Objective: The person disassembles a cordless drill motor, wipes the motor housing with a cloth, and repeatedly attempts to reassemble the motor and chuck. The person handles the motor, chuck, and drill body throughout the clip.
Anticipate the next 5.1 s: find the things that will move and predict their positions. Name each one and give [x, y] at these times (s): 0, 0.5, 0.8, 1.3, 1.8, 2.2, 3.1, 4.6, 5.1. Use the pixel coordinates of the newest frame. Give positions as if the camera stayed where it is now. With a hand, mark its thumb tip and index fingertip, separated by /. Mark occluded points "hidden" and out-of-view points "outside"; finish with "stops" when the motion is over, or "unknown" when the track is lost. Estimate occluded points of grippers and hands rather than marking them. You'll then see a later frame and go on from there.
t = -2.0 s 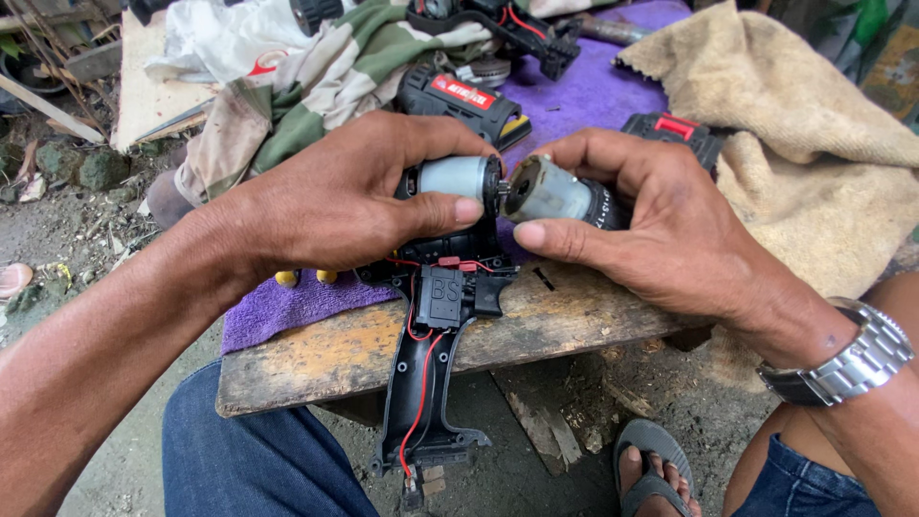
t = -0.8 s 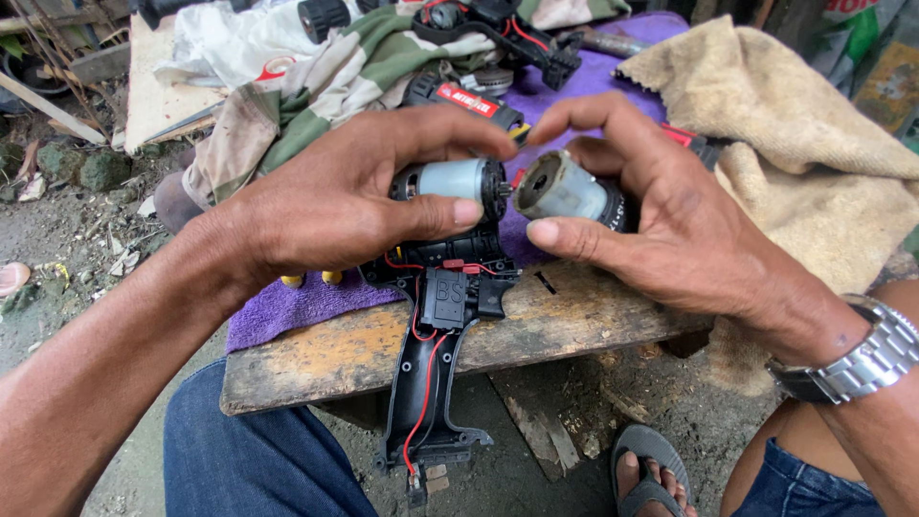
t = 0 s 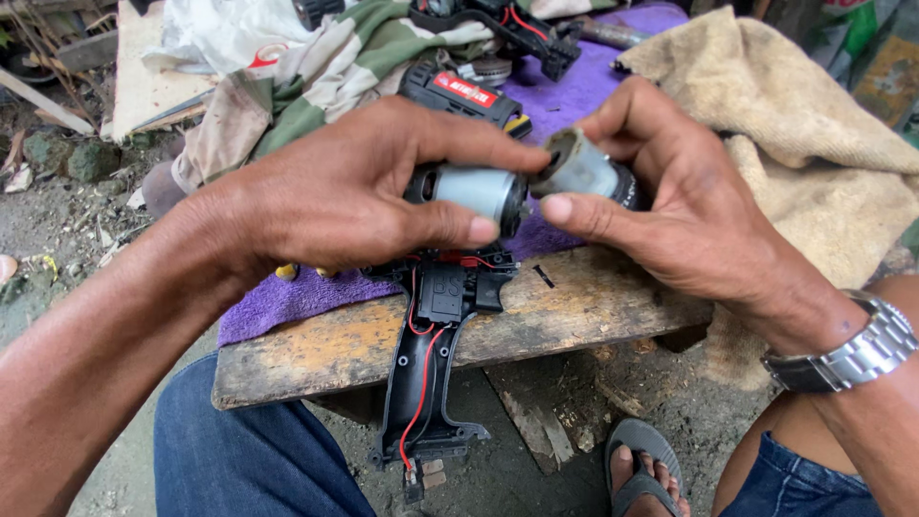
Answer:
silver cylindrical drill motor: [471, 197] [458, 187] [458, 188] [454, 172] [458, 171] [466, 155] [469, 166] [466, 180] [475, 193]
drill gearbox and chuck assembly: [587, 172] [602, 174] [599, 179] [574, 194] [574, 190] [576, 183] [577, 183] [573, 203] [565, 214]
left hand: [495, 242]/[542, 158] [482, 234]/[542, 129] [483, 237]/[534, 132] [480, 202]/[494, 158] [481, 198]/[498, 150] [477, 185]/[504, 136] [484, 194]/[509, 143] [489, 209]/[512, 166] [493, 222]/[506, 187]
right hand: [549, 211]/[576, 148] [575, 206]/[594, 130] [575, 224]/[589, 140] [557, 235]/[555, 168] [552, 225]/[549, 172] [558, 215]/[556, 167] [556, 217]/[557, 169] [543, 239]/[547, 191] [532, 255]/[534, 212]

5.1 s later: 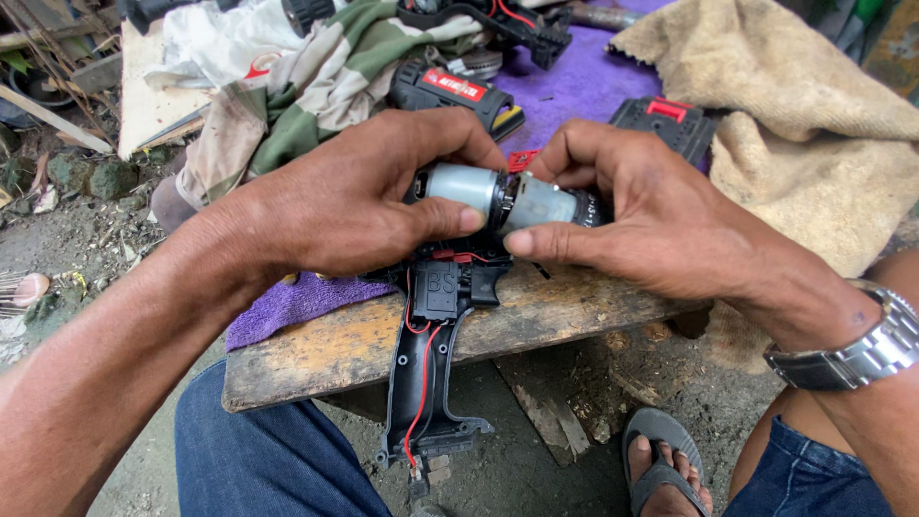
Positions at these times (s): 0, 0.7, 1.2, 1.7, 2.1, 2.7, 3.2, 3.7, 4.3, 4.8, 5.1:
right hand: [522, 251]/[524, 207] [512, 259]/[517, 210] [506, 255]/[526, 207] [510, 259]/[521, 209] [507, 258]/[526, 208] [511, 255]/[534, 214] [505, 246]/[517, 195] [506, 266]/[521, 211] stops

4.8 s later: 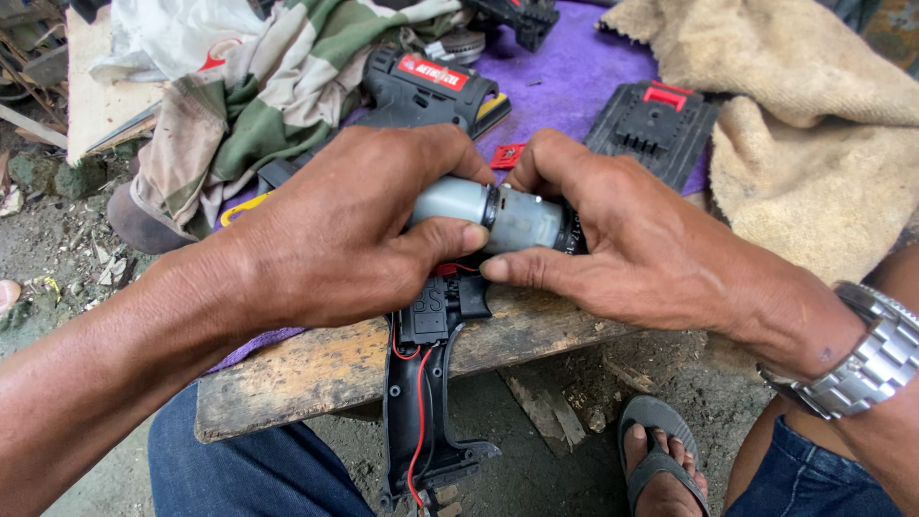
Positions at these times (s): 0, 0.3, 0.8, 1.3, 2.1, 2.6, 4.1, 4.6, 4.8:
silver cylindrical drill motor: [449, 205] [448, 208] [449, 193] [447, 193] [443, 200] [452, 203] [436, 200] [439, 191] [436, 188]
left hand: [478, 234]/[476, 191] [477, 236]/[472, 195] [479, 223]/[467, 199] [478, 221]/[469, 192] [476, 228]/[478, 204] [478, 239]/[478, 139] [471, 246]/[462, 184] [474, 233]/[471, 185] [473, 230]/[474, 182]
right hand: [493, 283]/[523, 212] [492, 281]/[524, 204] [485, 267]/[512, 194] [496, 265]/[532, 213] [489, 277]/[519, 227] [491, 283]/[542, 196] [503, 288]/[528, 188] [511, 272]/[522, 203] [506, 286]/[559, 224]

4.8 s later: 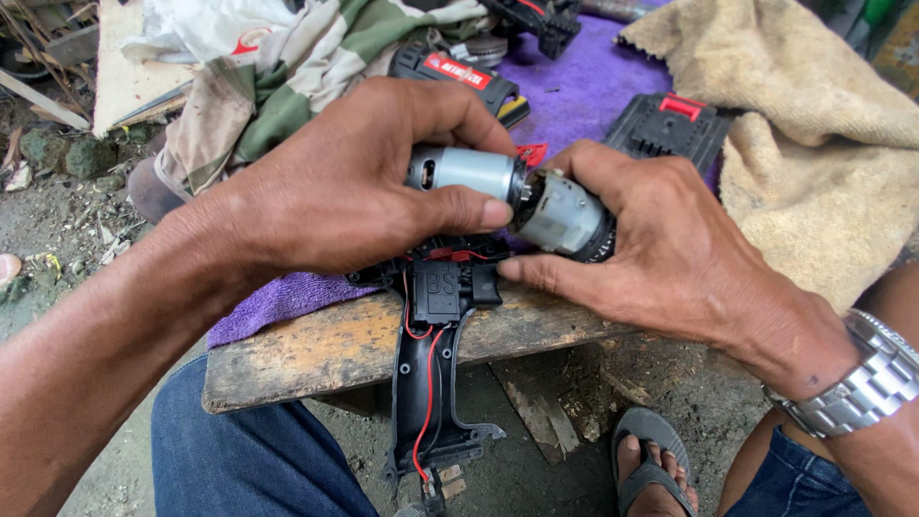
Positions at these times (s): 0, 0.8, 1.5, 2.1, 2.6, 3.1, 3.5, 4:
silver cylindrical drill motor: [465, 175] [455, 167] [443, 168] [444, 172] [450, 176] [455, 176] stops
drill gearbox and chuck assembly: [570, 218] [581, 199] [592, 172] [599, 161] [598, 163] [606, 149] [604, 147] [602, 159]
left hand: [499, 218]/[502, 173] [494, 197]/[497, 158] [477, 195]/[481, 158] [482, 198]/[480, 163] [493, 207]/[491, 153] [495, 210]/[497, 158] [503, 210]/[508, 145] [501, 229]/[566, 80]
right hand: [522, 278]/[577, 221] [526, 253]/[574, 150] [539, 217]/[592, 114] [556, 192]/[601, 113] [552, 191]/[619, 118] [564, 175]/[608, 88] [560, 174]/[605, 90] [553, 198]/[602, 108]

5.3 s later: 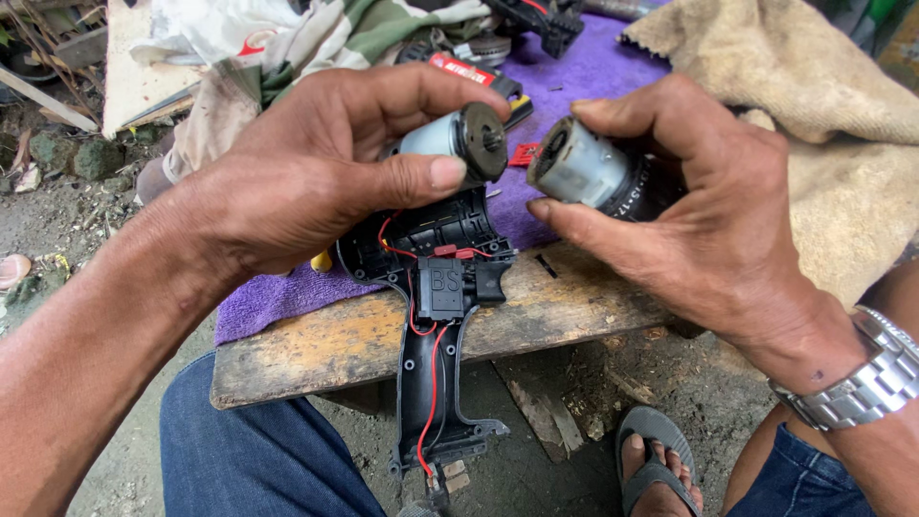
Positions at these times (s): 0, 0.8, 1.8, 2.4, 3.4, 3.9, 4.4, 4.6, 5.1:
silver cylindrical drill motor: [452, 146] [459, 147] [443, 133] [428, 125] [457, 149] [457, 150] [444, 124] [439, 124] [431, 121]
drill gearbox and chuck assembly: [596, 172] [601, 154] [598, 164] [595, 169] [590, 172] stops
left hand: [467, 184]/[508, 120] [471, 163]/[517, 112] [434, 105]/[484, 68] [411, 84]/[465, 47] [485, 217]/[500, 69] [476, 223]/[491, 77] [431, 164]/[456, 64] [429, 145]/[461, 53] [407, 93]/[469, 86]
right hand: [542, 209]/[585, 122] [553, 192]/[601, 103] [545, 197]/[589, 109] [541, 204]/[584, 118] [542, 205]/[580, 125] [538, 204]/[576, 133] [538, 201]/[592, 135] [538, 198]/[589, 131] [538, 200]/[588, 128]

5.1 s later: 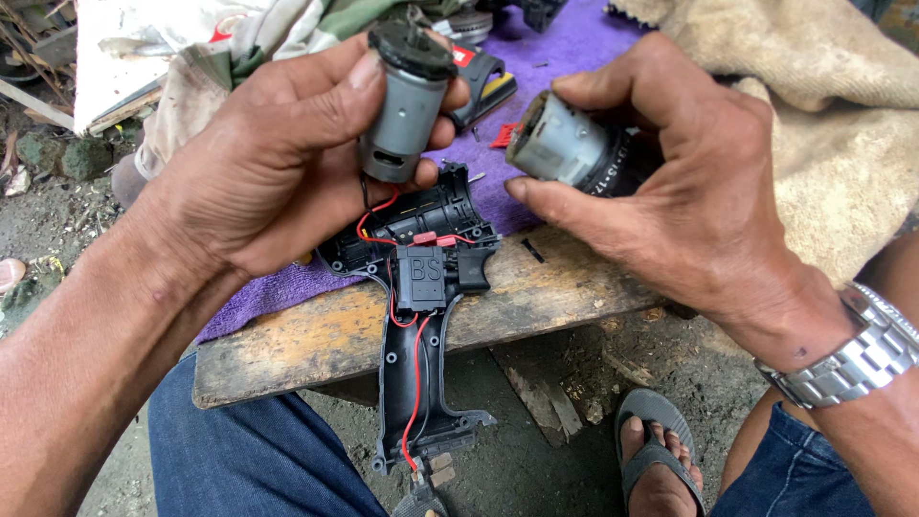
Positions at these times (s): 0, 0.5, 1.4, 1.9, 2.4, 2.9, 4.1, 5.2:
silver cylindrical drill motor: [404, 103] [418, 114] [413, 130] [413, 130] [414, 131] [421, 129] [433, 132] [421, 128]
drill gearbox and chuck assembly: [574, 148] [582, 129] [582, 118] [577, 127] [577, 126] [572, 136] [562, 159] [567, 174]
left hand: [370, 71]/[445, 64] [414, 69]/[462, 87] [420, 101]/[459, 132] [442, 90]/[450, 152] [435, 87]/[438, 159] [434, 93]/[462, 146] [464, 144]/[497, 108] [417, 86]/[456, 116]
right hand: [525, 185]/[574, 107] [527, 157]/[574, 65] [535, 145]/[590, 80] [527, 147]/[587, 76] [529, 148]/[589, 73] [526, 156]/[592, 83] [512, 193]/[567, 111] [521, 216]/[561, 135]

